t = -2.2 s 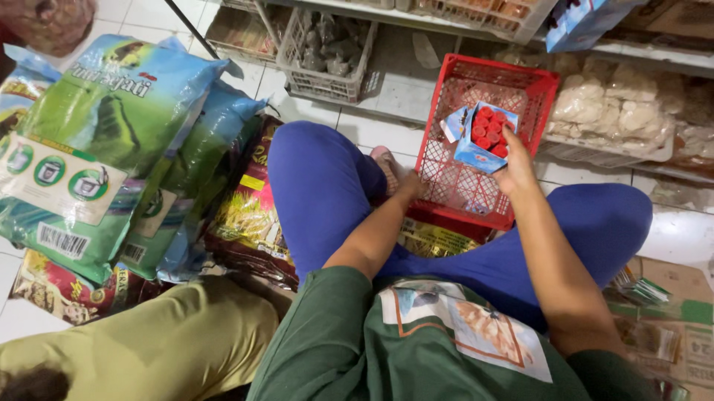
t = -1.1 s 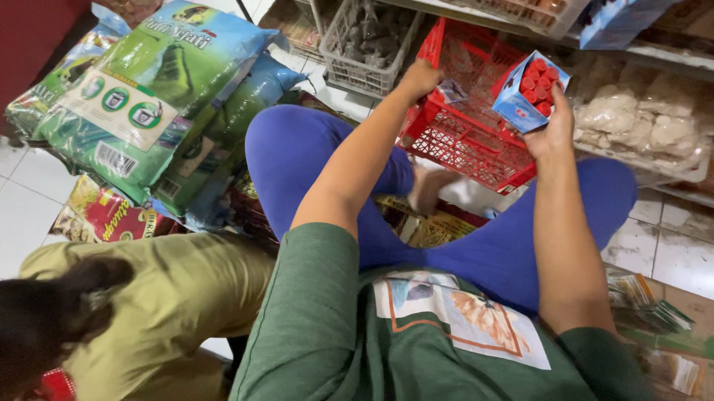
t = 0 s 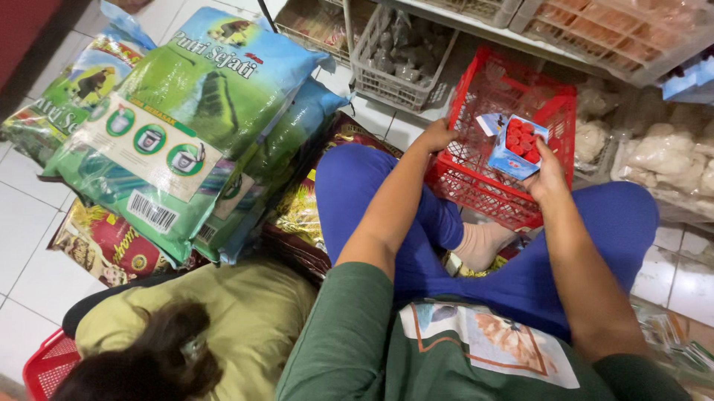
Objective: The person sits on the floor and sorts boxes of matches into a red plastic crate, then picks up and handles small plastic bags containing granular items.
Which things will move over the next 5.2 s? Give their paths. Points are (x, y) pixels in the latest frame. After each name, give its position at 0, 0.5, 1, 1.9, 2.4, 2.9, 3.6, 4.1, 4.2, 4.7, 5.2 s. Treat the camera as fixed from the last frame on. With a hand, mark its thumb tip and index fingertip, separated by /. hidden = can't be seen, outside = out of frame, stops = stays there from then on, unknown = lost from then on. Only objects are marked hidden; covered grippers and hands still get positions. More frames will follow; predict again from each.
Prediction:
red plastic crate: (508, 136) (530, 132) (522, 141) (501, 147) (512, 151) (517, 137) (545, 114) (562, 127) stops
open blue box of red matches: (518, 147) (511, 161) (517, 157) outside hidden hidden hidden hidden hidden hidden hidden
small bag of pale grains: hidden hidden hidden hidden hidden hidden hidden hidden hidden (412, 84) (355, 9)
left hand: (460, 134)/(459, 127) (455, 136)/(454, 136) (458, 134)/(455, 131) (447, 137)/(442, 133) (458, 143)/(452, 137) (450, 135)/(449, 131) (457, 122)/(437, 116) (392, 99)/(388, 89) (397, 105)/(393, 92) (389, 107)/(380, 99) (434, 112)/(422, 106)
right hand: (539, 139)/(523, 137) (531, 155)/(514, 156) (537, 149)/(517, 150) outside unknown

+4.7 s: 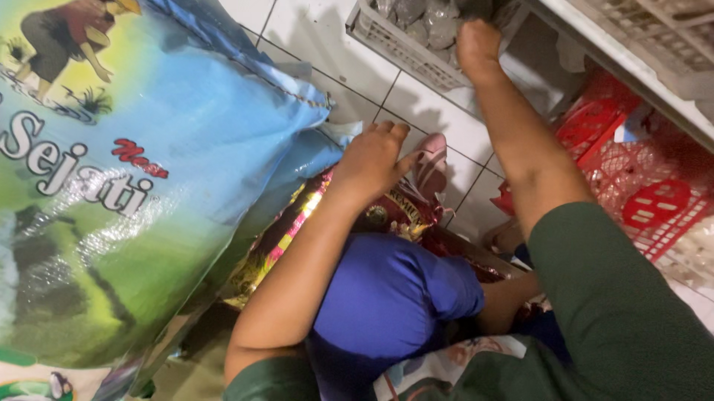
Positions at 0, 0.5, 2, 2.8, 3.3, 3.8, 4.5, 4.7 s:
small bag of pale grains: (446, 28) (434, 34) (439, 188) (501, 146) (497, 140) (482, 134) stops
left hand: (416, 157)/(404, 127) (478, 173)/(463, 148) (425, 247)/(412, 189) (474, 166)/(467, 142) (469, 168)/(468, 133) (458, 146)/(458, 125) (455, 142)/(461, 117) (462, 140)/(462, 120)
right hand: (464, 33)/(463, 31) (498, 63)/(498, 61) (522, 226)/(517, 211) (516, 195)/(517, 167) (511, 175)/(509, 152) (512, 170)/(492, 154) (501, 164)/(487, 158) (503, 162)/(489, 159)

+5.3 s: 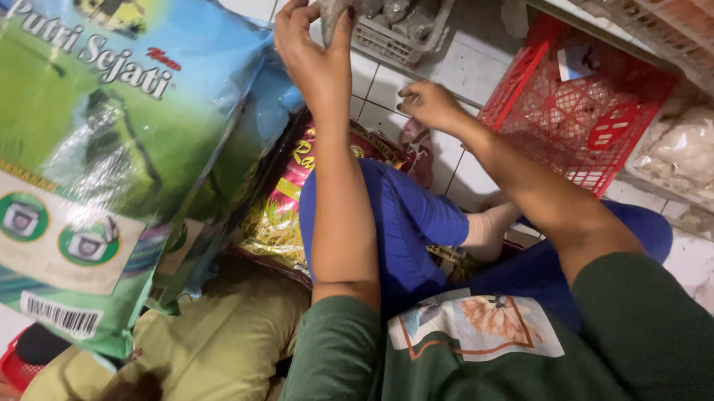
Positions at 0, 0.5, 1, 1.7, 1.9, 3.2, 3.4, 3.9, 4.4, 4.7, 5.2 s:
white plastic crate of small bags: (396, 17) (397, 13) (393, 25) (402, 65) (408, 60) (456, 46) stops
small bag of pale grains: (336, 16) outside outside (340, 16) (355, 19) (533, 92) (528, 95) (524, 99) (517, 101) (517, 102) (512, 105)
left hand: (345, 17)/(320, 10) (335, 17)/(308, 6) (334, 18)/(308, 7) (348, 35)/(322, 23) (359, 43)/(335, 29) (506, 110)/(499, 83) (499, 103)/(498, 100) (504, 113)/(499, 108) (503, 114)/(498, 108) (500, 115)/(497, 111) (487, 114)/(489, 114)
right hand: (405, 106)/(403, 92) (418, 66)/(417, 49) (416, 74)/(416, 71) (414, 144)/(414, 136) (411, 134)/(415, 117) (548, 107)/(544, 99) (547, 114)/(538, 102) (543, 119)/(536, 91) (528, 116)/(522, 105) (530, 115)/(526, 104) (530, 115)/(524, 111)

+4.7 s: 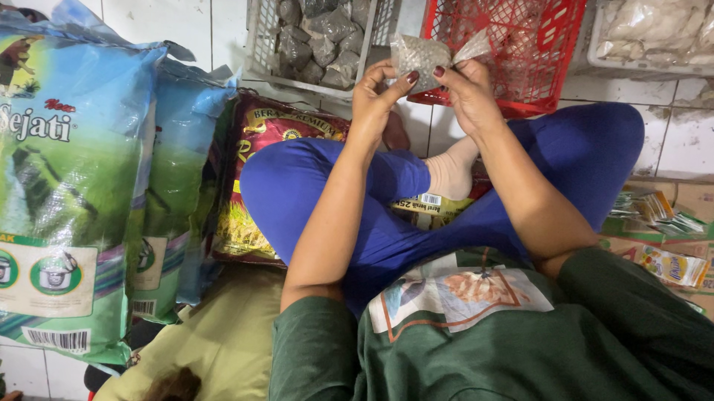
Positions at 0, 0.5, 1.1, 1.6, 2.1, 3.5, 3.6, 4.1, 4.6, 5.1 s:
small bag of pale grains: (422, 60) (422, 63) (439, 69) (370, 43) hidden hidden hidden hidden hidden hidden
left hand: (410, 80)/(407, 75) (402, 81)/(406, 79) (339, 68)/(315, 48) (282, 51)/(267, 44) unknown
right hand: (437, 70)/(433, 58) (440, 68)/(436, 66) (446, 74)/(451, 68) (365, 52)/(381, 38) (403, 43)/(401, 45) (406, 69)/(411, 49) (421, 74)/(424, 65) (435, 108)/(442, 83) (460, 102)/(459, 95) (447, 106)/(447, 101)

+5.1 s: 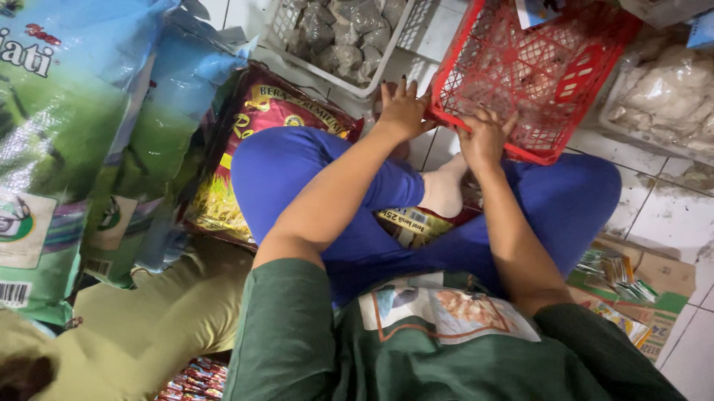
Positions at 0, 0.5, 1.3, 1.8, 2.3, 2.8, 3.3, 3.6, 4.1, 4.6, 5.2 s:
red plastic crate: (530, 76) (530, 83) (534, 74) (540, 73) (527, 55) stops
small bag of grey grains: hidden hidden hidden hidden (337, 51) (352, 15) (390, 23) (423, 36) (432, 43) (429, 48) (434, 42)
left hand: (434, 126)/(428, 89) (430, 114)/(425, 102) (434, 113)/(428, 84) (361, 49)/(343, 22) outside outside outside (425, 50)/(418, 13) (432, 67)/(422, 34) (420, 54)/(418, 42) (423, 58)/(423, 53)
right hand: (460, 127)/(461, 122) (457, 129)/(457, 122) (458, 125)/(458, 119) (447, 104)/(450, 82) (338, 45)/(340, 25) (328, 17)/(334, 12) (390, 33)/(396, 15) (428, 48)/(434, 32) (442, 51)/(445, 31) (433, 65)/(440, 47) (442, 56)/(444, 45)

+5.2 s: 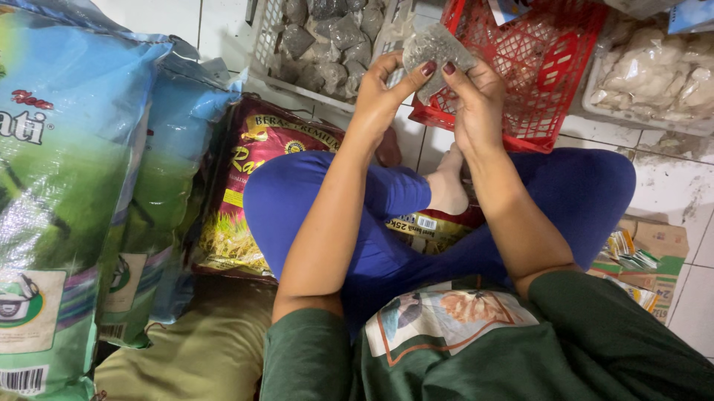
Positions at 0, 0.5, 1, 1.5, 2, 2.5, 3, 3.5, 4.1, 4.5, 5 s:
white plastic crate of small bags: (328, 40) (328, 40) (328, 40) (328, 40) (328, 40) (328, 40) (328, 40) (328, 40) outside (346, 21) (345, 11)
small bag of grey grains: (435, 53) (440, 55) (446, 60) (445, 60) (456, 76) (455, 75) (452, 59) (401, 22) hidden hidden hidden
left hand: (425, 70)/(422, 64) (424, 70)/(422, 64) (429, 75)/(426, 68) (429, 81)/(427, 70) (443, 89)/(435, 83) (443, 78)/(431, 70) (438, 61)/(426, 55) (402, 35)/(380, 23) (390, 43)/(357, 35) (401, 64)/(371, 45) (395, 96)/(372, 73)
right hand: (446, 68)/(446, 57) (450, 70)/(453, 54) (466, 72)/(470, 71) (471, 72)/(473, 75) (475, 89)/(476, 81) (474, 82)/(471, 83) (471, 64)/(469, 64) (434, 38)/(438, 36) (401, 42)/(396, 45) (418, 99)/(421, 79) (468, 117)/(467, 110)

